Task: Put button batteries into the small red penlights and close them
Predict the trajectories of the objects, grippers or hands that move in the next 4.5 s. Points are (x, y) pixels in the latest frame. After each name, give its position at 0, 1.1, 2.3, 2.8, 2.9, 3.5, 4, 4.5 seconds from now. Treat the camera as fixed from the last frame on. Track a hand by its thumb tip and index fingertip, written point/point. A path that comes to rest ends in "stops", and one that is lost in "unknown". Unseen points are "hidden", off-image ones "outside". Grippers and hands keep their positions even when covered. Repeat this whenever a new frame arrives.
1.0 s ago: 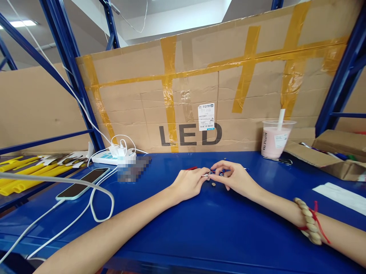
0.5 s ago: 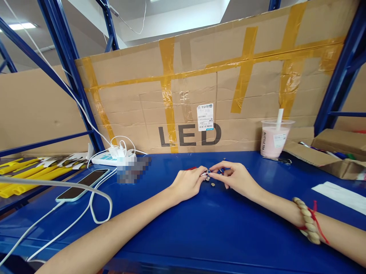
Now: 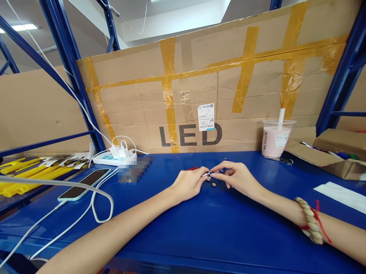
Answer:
small red penlight: (205, 174) (205, 175) (206, 176) (207, 176) (207, 176) (207, 177) (209, 182) (209, 181)
penlight end cap with metal clip: (211, 173) (211, 174) (212, 175) (212, 175) (212, 175) (212, 176) (215, 183) (214, 181)
left hand: (207, 175)/(209, 175) (207, 176)/(209, 176) (208, 177)/(209, 178) (208, 178)/(210, 178) (208, 178)/(211, 178) (209, 179)/(213, 178) (210, 185)/(209, 185) (210, 182)/(213, 179)
right hand: (212, 175)/(212, 173) (211, 176)/(212, 174) (212, 176)/(213, 176) (212, 176)/(214, 176) (212, 177)/(214, 178) (211, 175)/(215, 179) (213, 181)/(216, 185) (210, 182)/(218, 188)

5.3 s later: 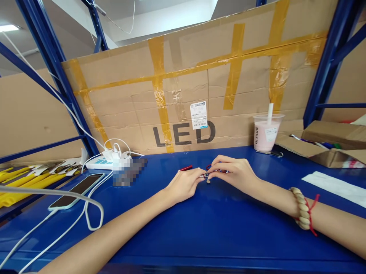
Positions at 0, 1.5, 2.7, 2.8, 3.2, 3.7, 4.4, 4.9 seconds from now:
small red penlight: (202, 176) (196, 170) (201, 182) (203, 181) (200, 179) (194, 171) (199, 171) (203, 174)
left hand: (203, 177)/(207, 176) (200, 171)/(201, 171) (209, 184)/(212, 183) (210, 183)/(212, 182) (208, 183)/(208, 180) (200, 172)/(201, 169) (204, 173)/(201, 170) (205, 175)/(209, 174)
right hand: (209, 172)/(210, 173) (208, 169)/(216, 182) (217, 164)/(211, 162) (217, 162)/(211, 161) (218, 163)/(211, 165) (216, 171)/(212, 169) (217, 154)/(215, 156) (218, 173)/(211, 176)

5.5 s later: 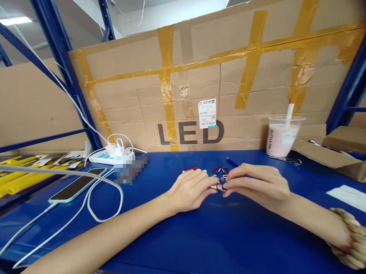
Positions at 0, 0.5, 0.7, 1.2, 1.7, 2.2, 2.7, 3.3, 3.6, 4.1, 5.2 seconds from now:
small red penlight: (214, 186) (212, 183) (212, 182) (213, 185) (211, 181) (207, 176) (207, 175) (209, 182) stops
penlight end cap with metal clip: (223, 187) (220, 183) (222, 181) (220, 186) (217, 181) (214, 176) (215, 175) (216, 182) (216, 183) (217, 184) (216, 181)
left hand: (215, 190)/(218, 183) (213, 185)/(215, 181) (212, 184)/(214, 180) (214, 187)/(217, 186) (212, 182)/(218, 176) (209, 178)/(214, 176) (207, 175)/(212, 174) (211, 183)/(212, 186) (211, 184)/(210, 189) (212, 184)/(212, 188) (211, 184)/(215, 180)
right hand: (227, 186)/(225, 187) (221, 183)/(221, 182) (219, 182)/(219, 183) (219, 186)/(222, 198) (214, 176)/(223, 197) (212, 176)/(217, 186) (215, 175)/(216, 174) (216, 182)/(217, 183) (215, 181)/(217, 184) (215, 185)/(218, 188) (214, 183)/(216, 186)

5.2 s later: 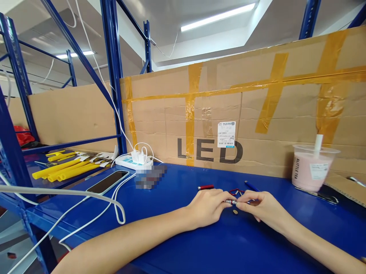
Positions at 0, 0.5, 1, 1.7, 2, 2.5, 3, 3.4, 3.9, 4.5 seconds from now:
right hand: (233, 204)/(235, 207) (233, 204)/(235, 209) (232, 204)/(235, 208) (233, 203)/(235, 208) (233, 204)/(236, 208) (232, 204)/(235, 208) (231, 201)/(234, 205) (232, 200)/(233, 198) (232, 198)/(231, 197) (233, 193)/(230, 195)

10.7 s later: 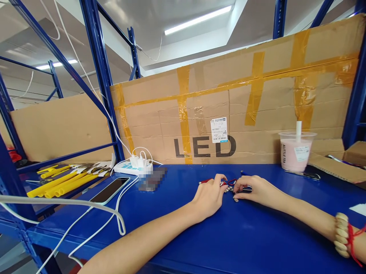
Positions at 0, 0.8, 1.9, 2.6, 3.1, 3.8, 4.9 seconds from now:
small red penlight: (222, 183) (223, 185) (226, 186) (227, 187) (231, 199) (228, 191) (223, 186)
penlight end cap with metal clip: (244, 188) (244, 188) (244, 188) (236, 183) (237, 194) (239, 185) (233, 184)
left hand: (225, 185)/(226, 180) (227, 186)/(226, 185) (230, 189)/(228, 186) (230, 189)/(230, 193) (234, 200)/(237, 205) (233, 193)/(238, 196) (226, 188)/(225, 190)
right hand: (232, 196)/(236, 195) (234, 186)/(230, 184) (233, 180)/(228, 178) (231, 185)/(232, 188) (236, 200)/(238, 202) (230, 188)/(240, 203) (229, 187)/(228, 186)

